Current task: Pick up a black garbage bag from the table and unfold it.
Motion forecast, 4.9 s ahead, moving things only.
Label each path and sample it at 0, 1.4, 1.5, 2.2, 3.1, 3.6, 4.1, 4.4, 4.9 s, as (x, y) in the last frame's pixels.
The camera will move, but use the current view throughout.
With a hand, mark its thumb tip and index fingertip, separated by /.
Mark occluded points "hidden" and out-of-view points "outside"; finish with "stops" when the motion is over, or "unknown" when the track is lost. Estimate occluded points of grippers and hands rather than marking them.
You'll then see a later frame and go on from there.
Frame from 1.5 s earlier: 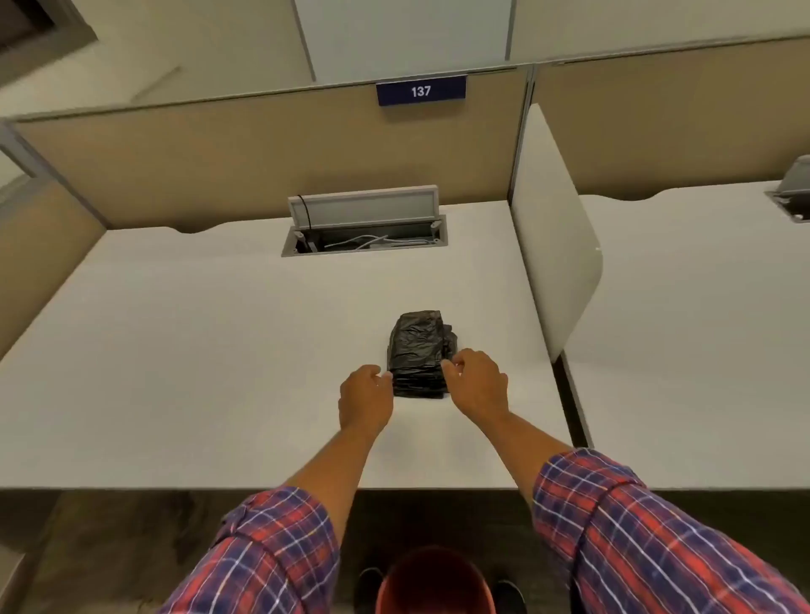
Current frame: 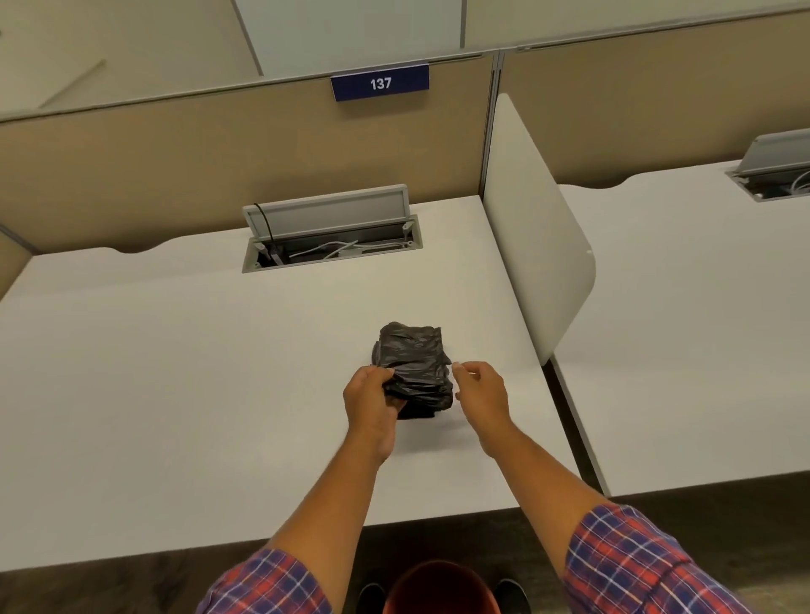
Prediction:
black garbage bag: (414, 362) outside outside outside outside outside outside outside outside
left hand: (392, 377)/(394, 374) outside outside outside outside outside outside outside outside
right hand: (459, 365)/(458, 373) outside outside outside outside outside outside outside outside

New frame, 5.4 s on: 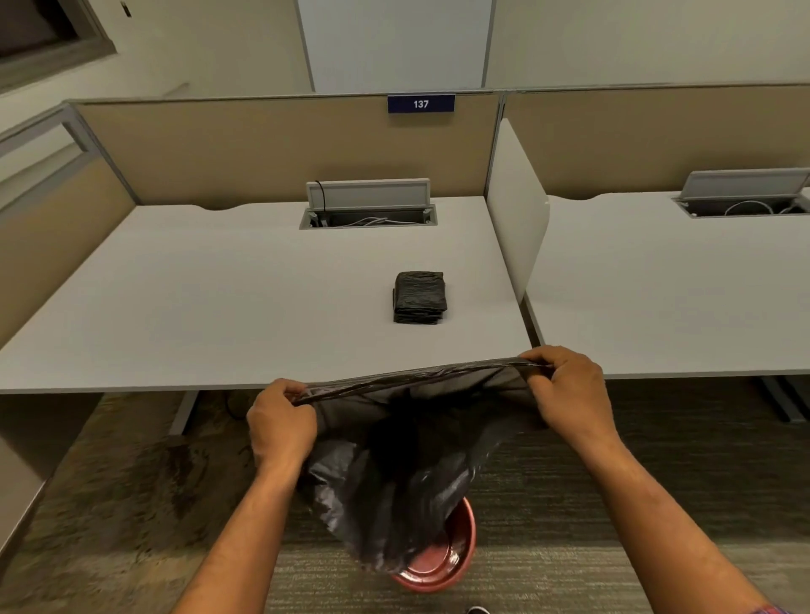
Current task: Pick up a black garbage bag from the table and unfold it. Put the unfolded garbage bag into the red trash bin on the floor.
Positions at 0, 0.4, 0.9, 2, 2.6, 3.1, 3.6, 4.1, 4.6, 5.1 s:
black garbage bag: (405, 456) (394, 475) (445, 473) (419, 524) (435, 542) (432, 539) (419, 511) (421, 512) (423, 515) (424, 522)
left hand: (296, 411)/(306, 387) (385, 384)/(404, 367) (296, 425)/(303, 421) (317, 471)/(339, 452) (360, 510)/(370, 490) (367, 508)/(372, 504) (370, 471)/(370, 477) (374, 490)/(371, 503) (377, 527)/(368, 522) (359, 557)/(358, 556)
right hand: (529, 372)/(519, 357) (421, 412)/(436, 348) (499, 377)/(480, 353) (538, 490)/(518, 470) (510, 511)/(503, 495) (479, 509)/(478, 506) (468, 461)/(471, 467) (470, 499)/(473, 501) (484, 532)/(484, 531) (488, 537)/(479, 533)

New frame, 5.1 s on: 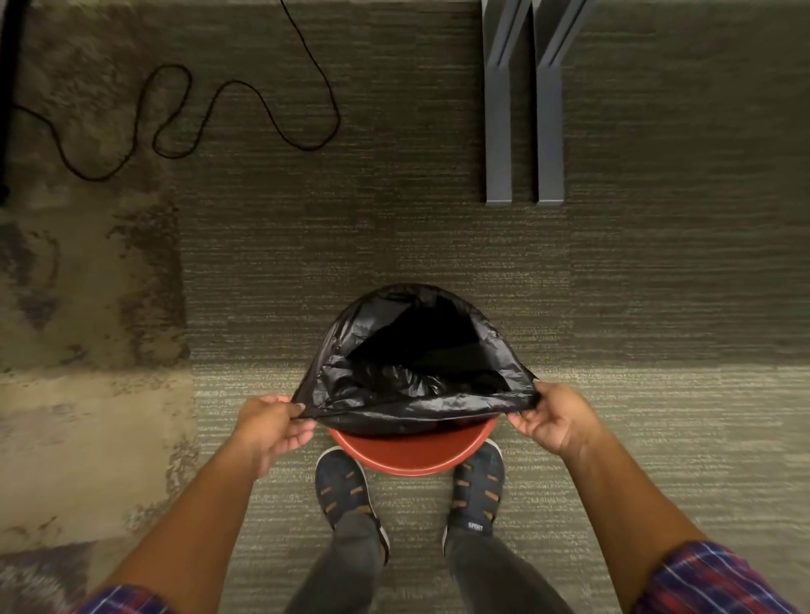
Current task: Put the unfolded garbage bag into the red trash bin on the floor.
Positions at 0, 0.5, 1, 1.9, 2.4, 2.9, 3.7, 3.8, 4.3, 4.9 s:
black garbage bag: (413, 362) (411, 373) (410, 384) (407, 372) (406, 371) (411, 375) (410, 369) (410, 370) (408, 371) (413, 381)
red trash bin: (413, 390) (413, 390) (413, 390) (413, 390) (413, 390) (413, 390) (413, 390) (413, 390) (392, 356) (388, 362)
left hand: (298, 414)/(298, 408) (326, 415)/(315, 403) (345, 474)/(344, 467) (323, 439)/(332, 420) (316, 363)/(327, 366) (286, 360)/(290, 360) (320, 353)/(327, 346) (320, 352)/(329, 345) (321, 354)/(331, 343) (336, 341)/(346, 336)
right hand: (526, 388)/(511, 383) (510, 420)/(511, 416) (499, 436)/(494, 431) (501, 412)/(495, 405) (498, 336)/(484, 350) (497, 344)/(502, 338) (453, 414)/(458, 411) (457, 405)/(462, 409) (477, 354)/(475, 348) (384, 300)/(398, 294)

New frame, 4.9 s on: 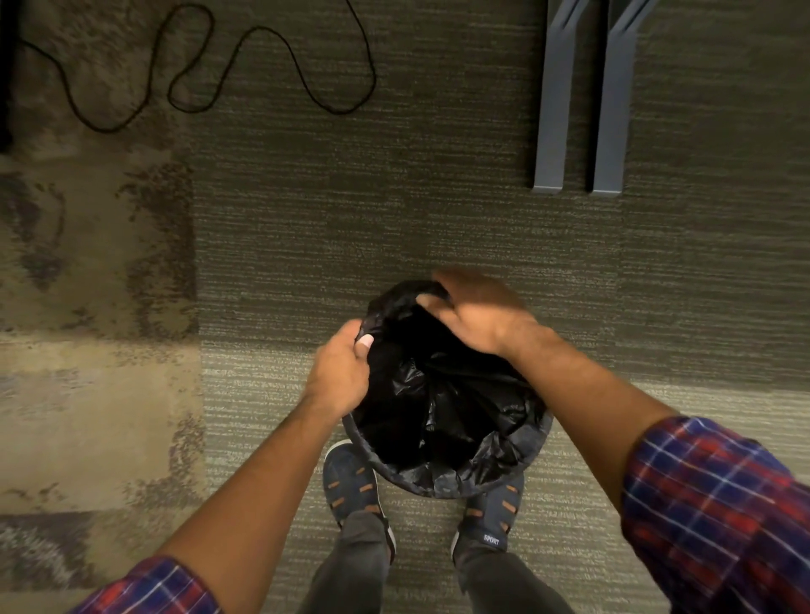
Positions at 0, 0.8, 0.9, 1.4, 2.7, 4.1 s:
black garbage bag: (447, 390) (458, 382) (457, 382) (460, 385) (451, 387) (451, 202)
red trash bin: (447, 391) (457, 385) (455, 384) (457, 385) (452, 392) (453, 202)
left hand: (362, 337)/(373, 331) (372, 324)/(380, 323) (370, 323)/(378, 322) (374, 323)/(381, 324) (369, 397)/(364, 398) (372, 247)/(383, 236)
right hand: (423, 296)/(436, 288) (437, 413)/(439, 378) (443, 423)/(450, 385) (430, 410)/(441, 376) (530, 432)/(548, 426) (532, 254)/(522, 252)

